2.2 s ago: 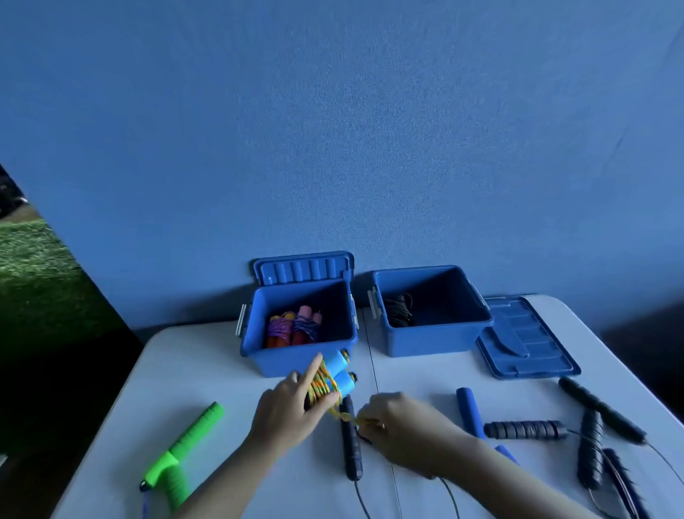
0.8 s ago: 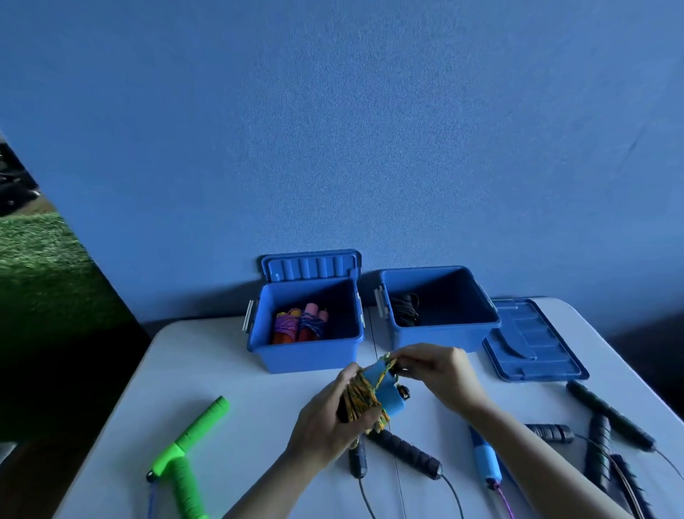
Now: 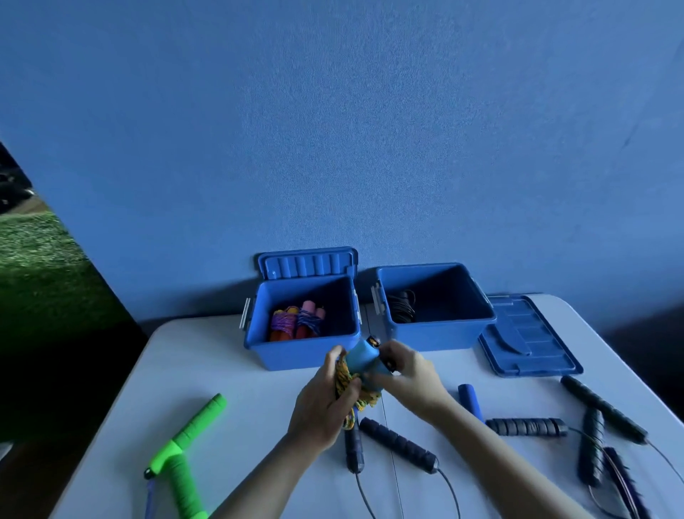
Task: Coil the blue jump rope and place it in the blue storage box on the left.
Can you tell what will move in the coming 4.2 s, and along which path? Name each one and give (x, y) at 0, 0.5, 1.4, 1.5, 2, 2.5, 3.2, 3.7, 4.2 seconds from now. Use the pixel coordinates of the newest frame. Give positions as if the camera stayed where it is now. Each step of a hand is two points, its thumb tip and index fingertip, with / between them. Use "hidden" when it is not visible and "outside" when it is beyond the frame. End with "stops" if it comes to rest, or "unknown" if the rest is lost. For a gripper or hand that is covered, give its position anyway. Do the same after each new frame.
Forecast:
blue jump rope with yellow cord: (357, 381) (372, 392) (381, 392) (376, 390) (377, 398) (373, 396) (354, 380) (292, 295) (275, 313)
left hand: (362, 378)/(351, 350) (371, 362)/(369, 358) (373, 357)/(367, 352) (366, 352)/(358, 334) (361, 351)/(356, 331) (357, 352)/(352, 336) (336, 343)/(331, 326) (258, 318)/(250, 308) (252, 321)/(247, 311)
right hand: (366, 379)/(371, 366) (375, 390)/(383, 352) (370, 415)/(387, 339) (362, 441)/(382, 337) (372, 464)/(375, 343) (373, 462)/(369, 343) (356, 438)/(356, 333) (288, 326)/(302, 270) (285, 339)/(275, 293)

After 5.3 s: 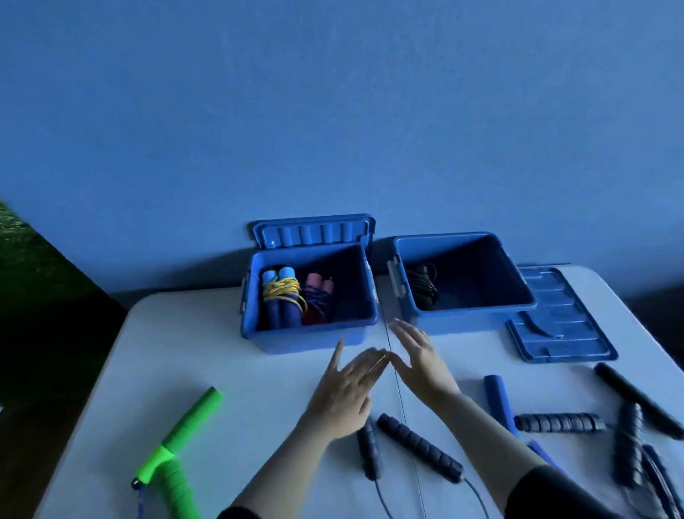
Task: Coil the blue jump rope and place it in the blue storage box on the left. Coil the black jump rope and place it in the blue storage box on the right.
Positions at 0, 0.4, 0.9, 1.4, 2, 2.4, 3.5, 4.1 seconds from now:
black jump rope: (411, 443) (411, 442) (418, 473) (425, 485) (421, 488) (425, 448) (334, 313) (308, 319)
left hand: (365, 399)/(385, 359) (328, 470)/(357, 448) (395, 480)/(393, 436) (406, 495)/(411, 443) outside/(407, 486) (420, 481)/(445, 454) (343, 294)/(338, 261) (314, 314)/(310, 270)
right hand: (389, 353)/(390, 324) (434, 467)/(432, 438) (439, 481)/(432, 463) (469, 500)/(438, 452) (464, 477)/(469, 495) (453, 410)/(442, 404) (393, 415)/(403, 451) (453, 407)/(462, 425)

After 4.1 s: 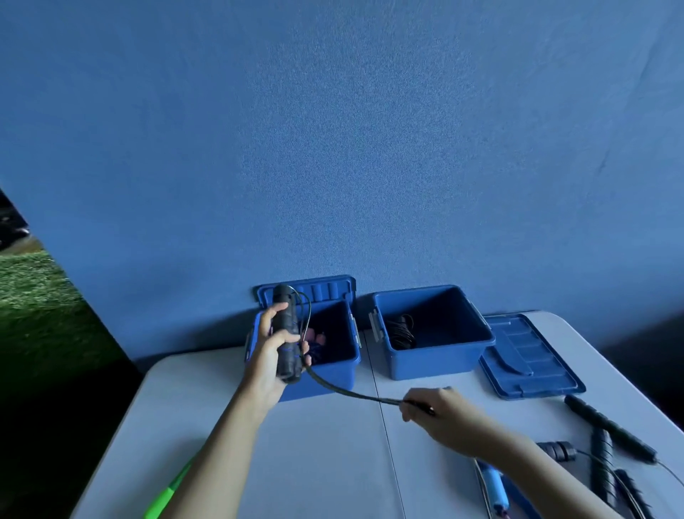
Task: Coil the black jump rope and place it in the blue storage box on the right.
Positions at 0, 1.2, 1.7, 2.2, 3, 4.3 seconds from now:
black jump rope: (287, 334) (372, 437) (370, 389) (318, 353) (393, 430) (386, 446)
right hand: (402, 405)/(411, 421) (420, 312)/(425, 323) (404, 389)/(404, 404) (337, 477)/(334, 467) (387, 387)/(392, 392) (381, 402)/(382, 406)

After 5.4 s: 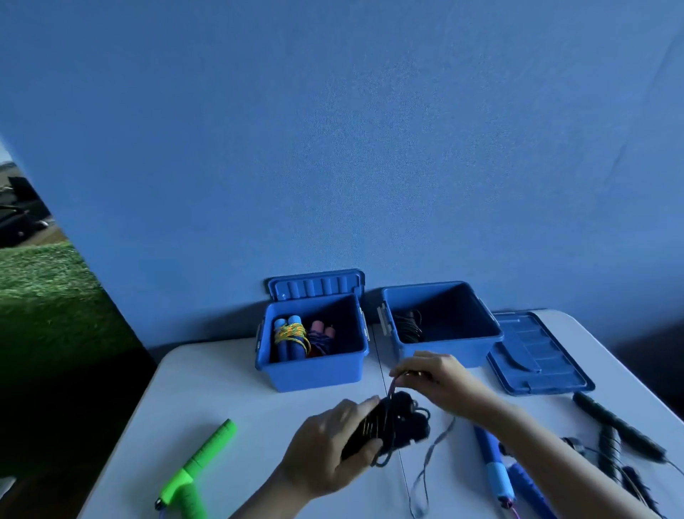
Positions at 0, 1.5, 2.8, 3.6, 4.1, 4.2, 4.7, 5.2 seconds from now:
black jump rope: (385, 426) (372, 416) (380, 450) (386, 444) (376, 431) (376, 430) (367, 421) (359, 424)
left hand: (382, 440)/(381, 392) (384, 440)/(374, 388) (392, 481)/(390, 426) (403, 452)/(391, 423) (384, 435)/(376, 407) (385, 434)/(376, 407) (373, 424)/(370, 398) (362, 424)/(357, 401)
right hand: (396, 381)/(393, 379) (392, 409)/(389, 423) (382, 402)/(385, 407) (386, 400)/(393, 412) (381, 400)/(388, 409) (381, 403)/(392, 415) (387, 402)/(399, 416) (381, 407)/(386, 413)

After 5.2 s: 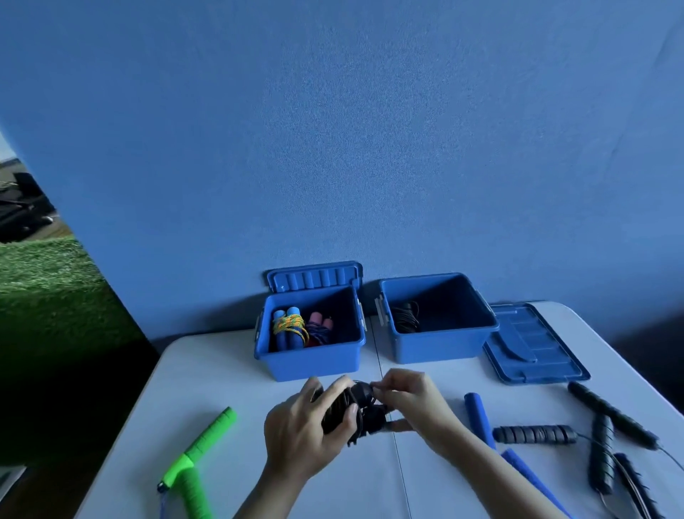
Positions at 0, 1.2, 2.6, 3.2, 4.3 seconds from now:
black jump rope: (352, 409) (374, 414) (373, 392) (360, 347) (450, 301)
left hand: (355, 408)/(351, 387) (393, 421)/(377, 382) (381, 401)/(374, 368) (361, 340)/(347, 329) (422, 316)/(412, 302)
right hand: (374, 392)/(379, 398) (382, 399)/(392, 425) (407, 383)/(397, 383) (381, 389)/(366, 389) (453, 298)/(459, 280)

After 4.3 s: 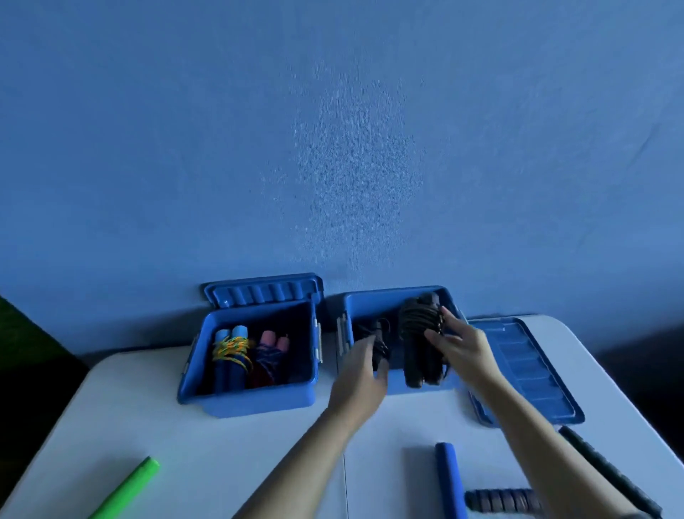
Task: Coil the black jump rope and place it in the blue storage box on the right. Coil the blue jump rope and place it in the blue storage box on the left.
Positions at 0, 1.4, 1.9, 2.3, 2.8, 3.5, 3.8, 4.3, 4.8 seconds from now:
black jump rope: (421, 338) (404, 339) stops
blue jump rope with pink cord: (451, 484) (451, 484) outside outside outside outside outside outside (424, 507)
left hand: (384, 359)/(375, 336) (415, 394)/(407, 376) outside/(479, 493) outside/(463, 505) outside outside outside outside outside
right hand: (424, 336)/(434, 310) (449, 357)/(448, 339) outside outside outside outside outside outside (473, 497)/(457, 478)

